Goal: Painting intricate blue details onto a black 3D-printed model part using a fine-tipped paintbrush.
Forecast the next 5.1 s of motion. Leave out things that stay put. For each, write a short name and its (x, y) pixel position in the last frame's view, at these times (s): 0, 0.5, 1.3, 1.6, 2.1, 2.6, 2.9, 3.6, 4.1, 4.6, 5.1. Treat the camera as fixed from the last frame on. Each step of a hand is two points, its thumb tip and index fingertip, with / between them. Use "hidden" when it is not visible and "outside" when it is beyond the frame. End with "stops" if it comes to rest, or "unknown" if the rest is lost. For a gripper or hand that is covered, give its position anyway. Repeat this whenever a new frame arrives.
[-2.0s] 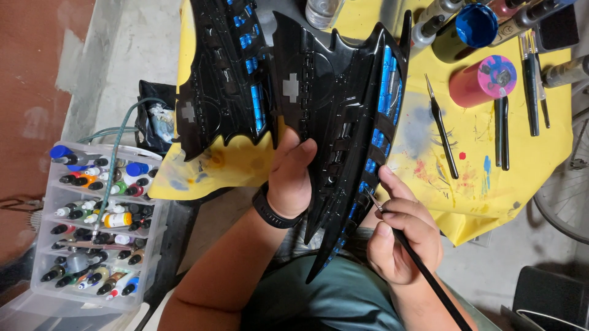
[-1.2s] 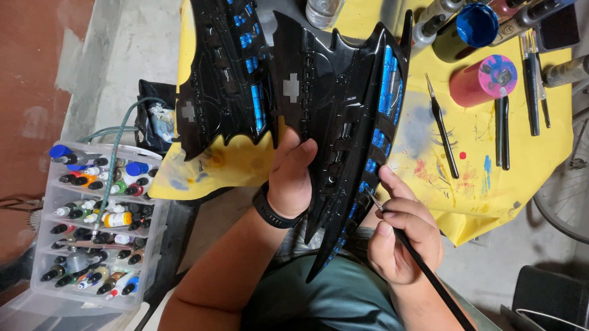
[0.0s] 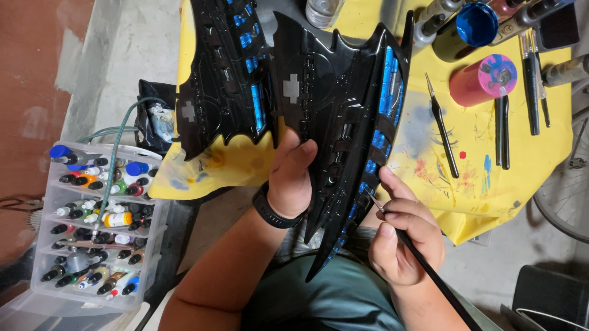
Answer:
black wing-shaped model part with blue details: (348, 124) (348, 124) (348, 125) (348, 125) (348, 125) (348, 125) (351, 129) (355, 135) stops
long black fine-tipped paintbrush: (424, 265) (424, 265) (424, 265) (429, 266) (426, 265) (427, 266) (465, 267) (459, 262) (453, 264) stops
left hand: (313, 143)/(315, 105) (312, 143)/(316, 108) (313, 143)/(317, 107) (313, 143)/(316, 106) (313, 143)/(318, 106) (312, 143)/(316, 105) (315, 145)/(325, 110) (320, 150)/(334, 115) (321, 150)/(335, 118) (320, 152)/(334, 118) (320, 152)/(331, 115)
right hand: (386, 228)/(389, 221) (384, 228)/(387, 221) (383, 227)/(387, 221) (388, 226)/(392, 220) (384, 227)/(387, 220) (384, 227)/(387, 220) (410, 227)/(410, 225) (398, 226)/(399, 222) stops

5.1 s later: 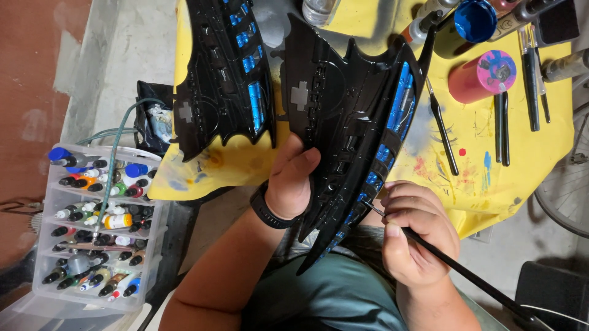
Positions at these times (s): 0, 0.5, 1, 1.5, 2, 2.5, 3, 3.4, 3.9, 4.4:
black wing-shaped model part with blue details: (353, 134) (353, 134) (353, 134) (348, 133) (341, 134) (318, 131) (341, 137) (342, 131) (341, 115) (344, 115)
long black fine-tipped paintbrush: (451, 263) (451, 262) (451, 262) (522, 255) (583, 209) outside outside (486, 270) (437, 282) (429, 283)
left hand: (318, 151)/(328, 114) (317, 152)/(328, 112) (318, 151)/(326, 112) (315, 132)/(333, 105) (310, 137)/(317, 135) (281, 136)/(281, 112) (304, 126)/(311, 143) (303, 127)/(313, 138) (303, 145)/(300, 126) (305, 136)/(307, 118)
right hand: (393, 224)/(394, 222) (394, 223)/(395, 221) (395, 222)/(396, 220) (481, 228)/(475, 217) (558, 175)/(561, 172) (578, 82)/(565, 86) (581, 96)/(569, 101) (436, 242)/(437, 234) (395, 252)/(396, 245) (385, 252)/(386, 243)

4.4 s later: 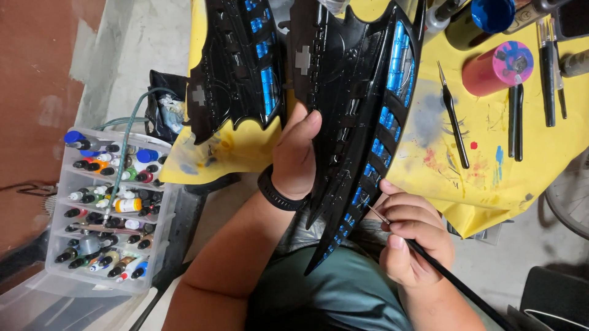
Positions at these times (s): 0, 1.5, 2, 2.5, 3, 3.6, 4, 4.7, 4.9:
long black fine-tipped paintbrush: (439, 268) (424, 273) stops
left hand: (316, 124)/(319, 106) (315, 121)/(327, 119) (314, 116)/(331, 102) (315, 113)/(329, 101) (316, 115)/(335, 109) (316, 114)/(334, 96) (315, 115)/(332, 113) (316, 119)/(327, 111) (315, 116)/(332, 114)
right hand: (394, 237)/(395, 229) (380, 231)/(384, 222) stops

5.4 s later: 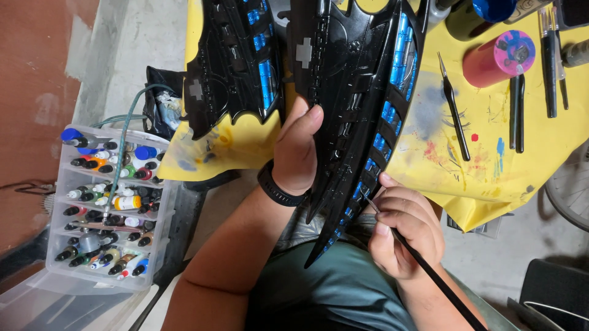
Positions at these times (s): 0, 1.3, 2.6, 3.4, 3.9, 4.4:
long black fine-tipped paintbrush: (424, 265) (424, 264) (436, 272) (427, 270) (432, 272) (436, 270)
left hand: (316, 108)/(336, 100) (317, 109)/(335, 108) (312, 110)/(304, 96) (314, 105)/(321, 86) (315, 109)/(313, 91) (314, 110)/(306, 95)
right hand: (381, 226)/(384, 219) (381, 225)/(385, 220) (391, 235)/(391, 230) (382, 230)/(385, 223) (387, 233)/(387, 227) (390, 233)/(390, 228)

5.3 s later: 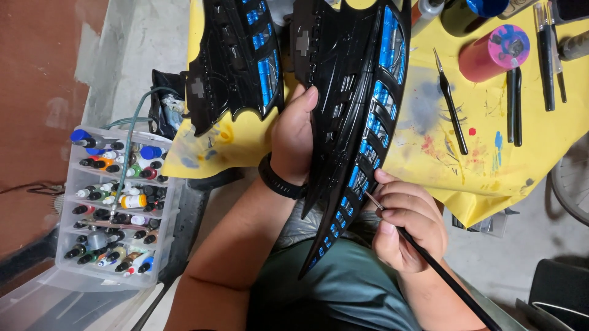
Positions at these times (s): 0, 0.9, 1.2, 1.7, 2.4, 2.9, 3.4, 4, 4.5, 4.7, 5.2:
black wing-shaped model part with blue details: (351, 97) (351, 96) (351, 96) (350, 98) (337, 111) (340, 111) (349, 106) (348, 101) stops
long black fine-tipped paintbrush: (432, 262) (432, 261) (439, 262) (434, 262) outside outside (493, 245) (440, 264) (437, 267) stops
left hand: (309, 95)/(307, 85) (310, 94)/(309, 84) (310, 95)/(304, 87) (309, 92)/(322, 80) (302, 104)/(291, 93) (309, 108)/(305, 93) (312, 96)/(325, 94) (314, 95)/(312, 82) (316, 100)/(317, 82) (310, 104)/(312, 86) (312, 105)/(314, 87)
right hand: (385, 225)/(388, 215) (385, 225)/(390, 218) (390, 225)/(392, 218) (386, 226)/(389, 218) (565, 62)/(557, 60) (563, 63)/(558, 59) (443, 216)/(441, 209) (391, 229)/(393, 221) (386, 229)/(387, 219) stops

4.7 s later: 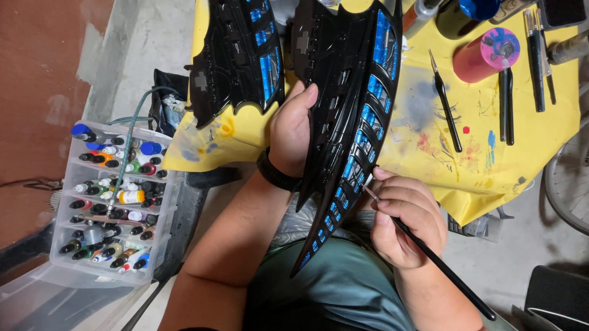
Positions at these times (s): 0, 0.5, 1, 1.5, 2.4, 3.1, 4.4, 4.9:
black wing-shaped model part with blue details: (346, 97) (347, 98) (347, 99) (347, 98) (347, 98) (346, 98) (344, 98) (339, 109)
long black fine-tipped paintbrush: (428, 251) (429, 253) (429, 253) (429, 253) (428, 253) (428, 255) (450, 244) (453, 245)
left hand: (309, 99)/(311, 83) (310, 100)/(313, 84) (305, 101)/(310, 83) (308, 98)/(313, 79) (312, 91)/(319, 76) (310, 96)/(316, 79) (310, 90)/(310, 76) (307, 86)/(327, 68)
right hand: (380, 215)/(380, 206) (381, 215)/(381, 208) (381, 215)/(380, 208) (381, 215)/(380, 210) (379, 218)/(377, 212) (378, 219)/(377, 213) (398, 220)/(396, 213) (403, 222)/(398, 214)

